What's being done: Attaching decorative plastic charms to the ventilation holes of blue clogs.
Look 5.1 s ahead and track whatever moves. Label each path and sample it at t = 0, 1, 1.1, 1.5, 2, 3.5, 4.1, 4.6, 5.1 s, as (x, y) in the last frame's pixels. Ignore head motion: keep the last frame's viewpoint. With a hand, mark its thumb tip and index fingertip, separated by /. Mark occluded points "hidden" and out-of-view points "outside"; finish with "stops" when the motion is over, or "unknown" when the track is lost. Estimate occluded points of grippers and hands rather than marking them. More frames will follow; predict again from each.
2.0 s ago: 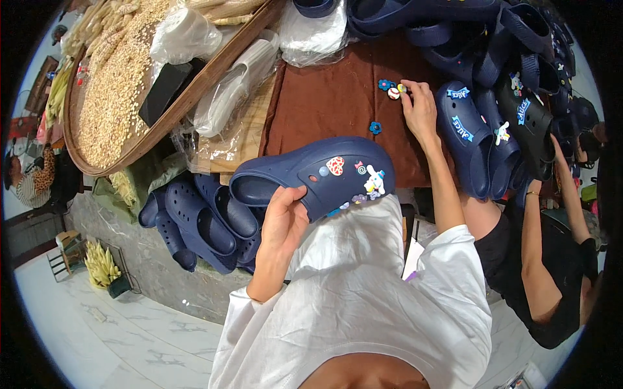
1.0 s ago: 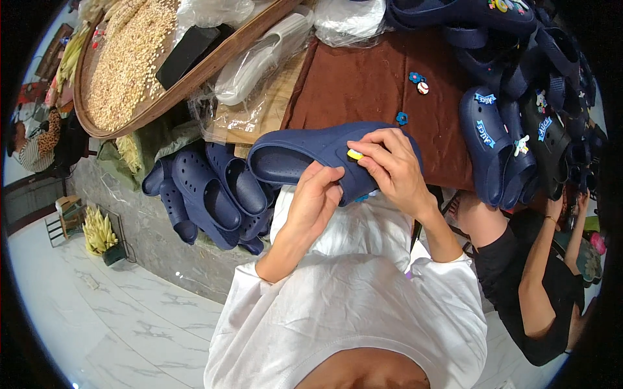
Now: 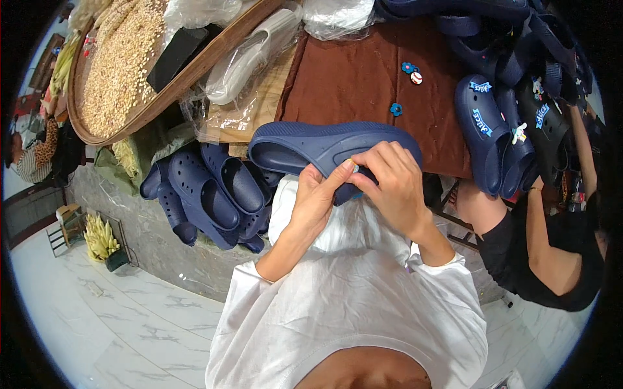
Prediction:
navy clog with heart and bunny charms: (329, 156) (333, 132) (331, 136) (334, 135) (370, 80) hidden hidden hidden hidden
small round yellow charm: hidden (324, 142) (320, 143) (314, 142) (305, 101) hidden hidden hidden hidden
navy clog: (234, 179) (234, 179) (234, 179) (234, 179) (234, 179) (234, 179) (234, 179) (225, 158) (213, 174)
left hand: (349, 162)/(351, 153) (318, 136)/(314, 121) (324, 143)/(315, 124) (314, 141)/(307, 125) (293, 92)/(322, 83) (262, 168)/(260, 156) (242, 179)/(245, 172) (223, 162)/(230, 160) (213, 196)/(219, 196)
right hand: (354, 176)/(360, 164) (379, 180)/(379, 173) (367, 174)/(367, 165) (340, 168)/(338, 152) (324, 178)/(348, 142) unknown

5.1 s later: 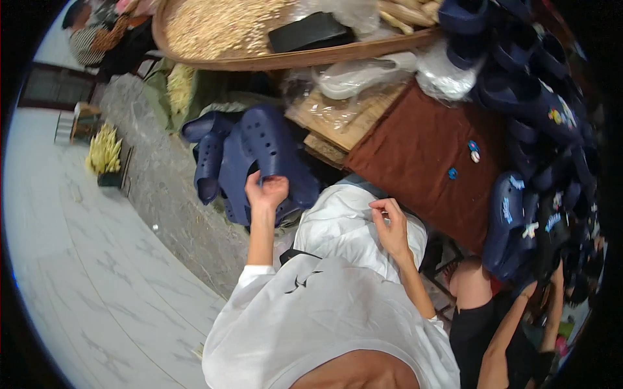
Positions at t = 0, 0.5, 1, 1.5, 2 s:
navy clog: (271, 151) (341, 166) (407, 182) (397, 181) (398, 180)
left hand: (258, 170)/(263, 174) (290, 181)/(305, 178) (380, 198)/(386, 193) (390, 166)/(401, 163) (393, 163)/(407, 166)
right hand: (375, 211)/(373, 206) (437, 192)/(436, 187) (445, 173)/(452, 168) (451, 178)/(449, 173) (443, 172)/(444, 167)

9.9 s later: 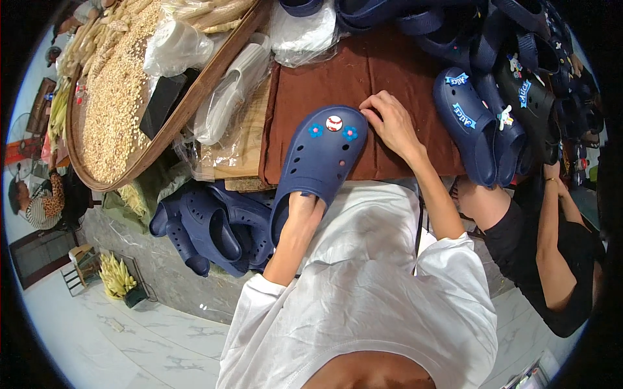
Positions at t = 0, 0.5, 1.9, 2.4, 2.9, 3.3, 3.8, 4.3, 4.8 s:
navy clog: (319, 167) (319, 165) (319, 173) (314, 171) (306, 140) (289, 105) (293, 87) (300, 84) (300, 95)
blue flower charm: (350, 133) (348, 124) (346, 132) (357, 140) (322, 97) (303, 59) (310, 37) (317, 30) (308, 36)
blue flower charm: (315, 130) (313, 125) (311, 135) (323, 137) (290, 106) (272, 71) (280, 48) (286, 41) (283, 46)
baseball charm: (334, 124) (330, 117) (328, 125) (343, 130) (304, 94) (284, 59) (294, 37) (299, 31) (294, 36)
blue flower charm: hidden (361, 126) (344, 148) (353, 156) (323, 110) (307, 72) (312, 48) (318, 41) (312, 44)
left hand: (308, 162)/(314, 151) (312, 156)/(315, 146) (310, 169)/(319, 157) (314, 181)/(324, 170) (292, 133)/(301, 122) (282, 96)/(286, 88) (296, 134)/(295, 117) (324, 149)/(315, 131) (324, 148)/(313, 132)
right hand: (365, 113)/(366, 106) (363, 135)/(368, 128) (350, 153)/(362, 130) (352, 154)/(354, 125) (328, 204)/(340, 145) (309, 165)/(322, 112) (310, 135)/(323, 97) (357, 116)/(353, 105) (382, 14)/(381, 19)

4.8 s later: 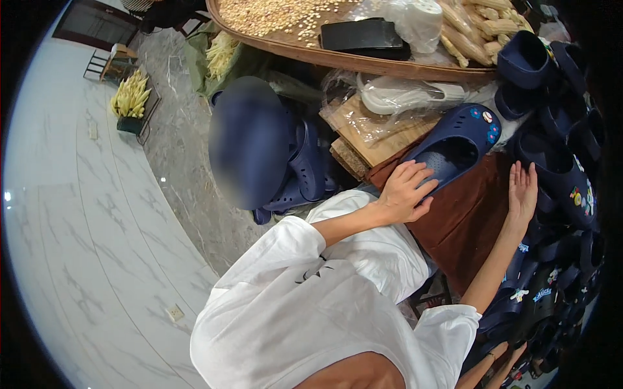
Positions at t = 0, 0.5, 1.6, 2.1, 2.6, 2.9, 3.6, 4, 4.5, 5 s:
navy clog: (557, 175) (554, 178) (477, 228) (465, 221) (464, 226) (464, 228) (464, 229) (462, 228) stops
yellow ring charm: (577, 198) (580, 199) (522, 243) hidden hidden hidden (496, 239) (500, 235) (505, 229) hidden
white bunny charm: hidden hidden (509, 200) (499, 194) (495, 193) (496, 195) (498, 199) stops
left hand: (428, 198)/(435, 183) (430, 199)/(438, 182) (457, 206)/(473, 198) (476, 202)/(481, 185) (472, 203)/(469, 183) (462, 196)/(467, 186) (460, 199)/(459, 192) (456, 192)/(462, 189) (474, 189)/(484, 176) (476, 190)/(490, 180)
right hand: (531, 164)/(525, 162) (529, 169)/(522, 168) (442, 253)/(436, 257) (483, 208)/(485, 217) (483, 205)/(487, 214) (482, 208)/(486, 212) (476, 220)/(477, 223) (481, 224)/(482, 221) (488, 209)/(493, 216) (485, 199)/(493, 198)

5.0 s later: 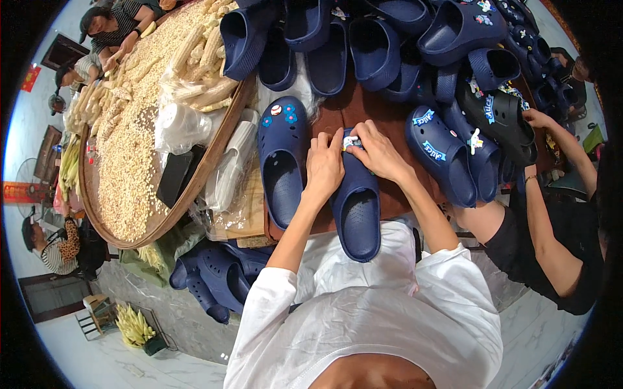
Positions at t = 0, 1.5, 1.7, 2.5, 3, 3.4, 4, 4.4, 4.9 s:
white bunny charm: (350, 142) (315, 139) stops
left hand: (339, 151)/(338, 131) (342, 151)/(336, 135) (337, 148)/(331, 133) (327, 155)/(337, 133) (326, 155)/(332, 136) (352, 186)/(349, 164) (340, 204)/(350, 175) (343, 199)/(351, 175) (340, 203)/(350, 175)
right hand: (351, 147)/(355, 136) (352, 139)/(368, 136) (360, 135)/(366, 133) (356, 149)/(376, 142) (379, 147)/(382, 144) (368, 173)/(381, 173) (373, 168)/(380, 167) (364, 173)/(376, 170) (380, 162)/(385, 159)

